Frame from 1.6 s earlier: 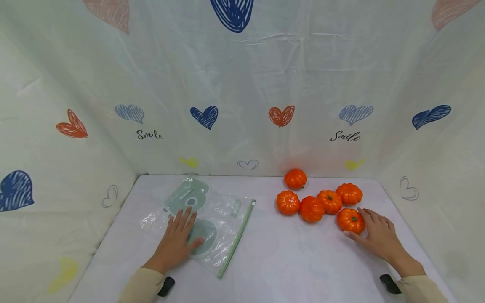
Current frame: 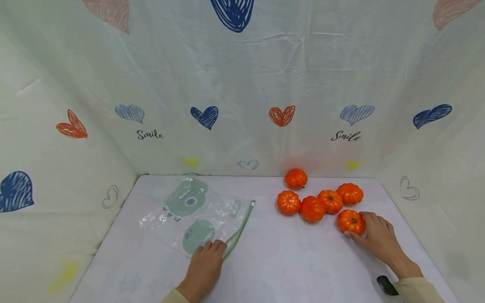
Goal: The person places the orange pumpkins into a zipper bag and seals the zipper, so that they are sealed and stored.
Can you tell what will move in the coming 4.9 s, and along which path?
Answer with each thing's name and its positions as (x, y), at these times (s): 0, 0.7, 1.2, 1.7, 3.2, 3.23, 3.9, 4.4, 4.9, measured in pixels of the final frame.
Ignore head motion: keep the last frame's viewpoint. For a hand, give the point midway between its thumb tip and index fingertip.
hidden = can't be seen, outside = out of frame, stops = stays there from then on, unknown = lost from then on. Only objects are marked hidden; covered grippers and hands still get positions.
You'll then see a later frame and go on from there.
small orange pumpkin: (351, 222) (340, 226) (308, 234) (265, 238) (229, 230) (227, 230) stops
left hand: (220, 256) (222, 252) (225, 245) (227, 243) (230, 244) (229, 244) (227, 242) stops
right hand: (356, 228) (344, 232) (310, 239) (265, 242) (235, 237) (234, 237) (289, 220) (335, 206) (353, 199)

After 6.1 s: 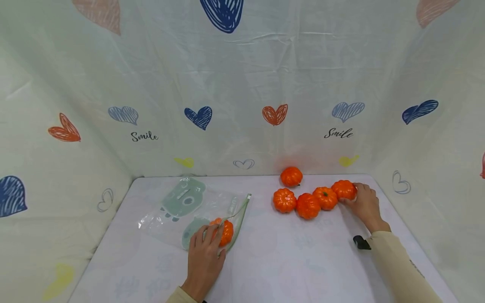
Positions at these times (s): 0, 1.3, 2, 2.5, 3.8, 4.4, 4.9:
small orange pumpkin: (344, 191) (329, 202) (272, 222) (247, 233) (225, 223) (214, 218) (214, 216)
right hand: (349, 195) (335, 208) (275, 227) (247, 237) (227, 228) (225, 232) (256, 226)

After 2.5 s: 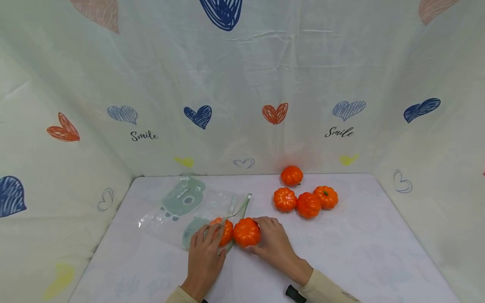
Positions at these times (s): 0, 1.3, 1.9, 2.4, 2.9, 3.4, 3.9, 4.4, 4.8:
small orange pumpkin: (247, 232) (224, 223) (213, 217) stops
small orange pumpkin: (325, 197) (325, 197) (325, 197) (325, 197) (325, 197) (325, 197) (325, 196) (338, 193) (312, 196)
right hand: (247, 236) (227, 228) (225, 231) (256, 225) (308, 207) (328, 201) (329, 200) (341, 198) (315, 200)

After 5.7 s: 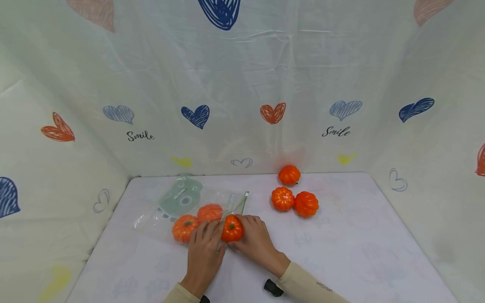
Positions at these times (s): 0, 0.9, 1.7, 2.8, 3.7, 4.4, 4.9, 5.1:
small orange pumpkin: (232, 228) (225, 221) (202, 207) stops
small orange pumpkin: (306, 204) (306, 204) (306, 204) (313, 206) (246, 229) (228, 225) (220, 225) (217, 224)
right hand: (230, 231) (229, 228) (275, 209) (314, 209) (246, 232) (225, 228) (218, 230) (218, 230)

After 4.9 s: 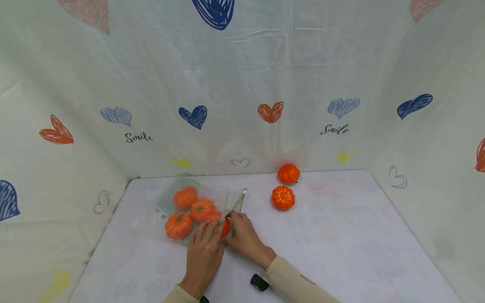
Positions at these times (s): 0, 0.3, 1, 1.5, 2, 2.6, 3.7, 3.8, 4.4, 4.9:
small orange pumpkin: (219, 225) (216, 224) (188, 225) stops
small orange pumpkin: (283, 198) (283, 198) (283, 198) (283, 198) (280, 199) (251, 218) (219, 222) (218, 221) (214, 218) (213, 216)
right hand: (218, 230) (218, 230) (273, 209) (285, 199) (281, 203) (251, 222) (219, 229) (219, 228) (223, 225) (255, 204)

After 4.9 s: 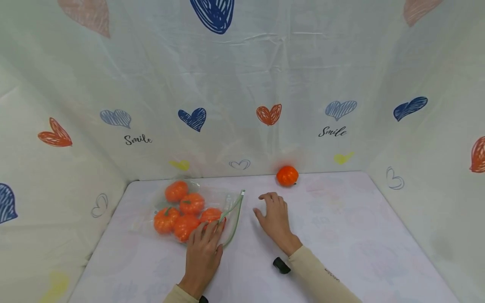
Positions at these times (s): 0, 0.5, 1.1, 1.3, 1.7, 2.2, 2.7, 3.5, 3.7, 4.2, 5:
small orange pumpkin: (287, 176) (287, 176) (285, 175) (285, 176) (273, 193) (247, 219) (236, 216) (228, 205) (227, 202) (225, 198) (221, 198)
right hand: (254, 206) (287, 182) (287, 178) (287, 179) (273, 196) (248, 222) (235, 218) (229, 210) (230, 209) (230, 205) (232, 208)

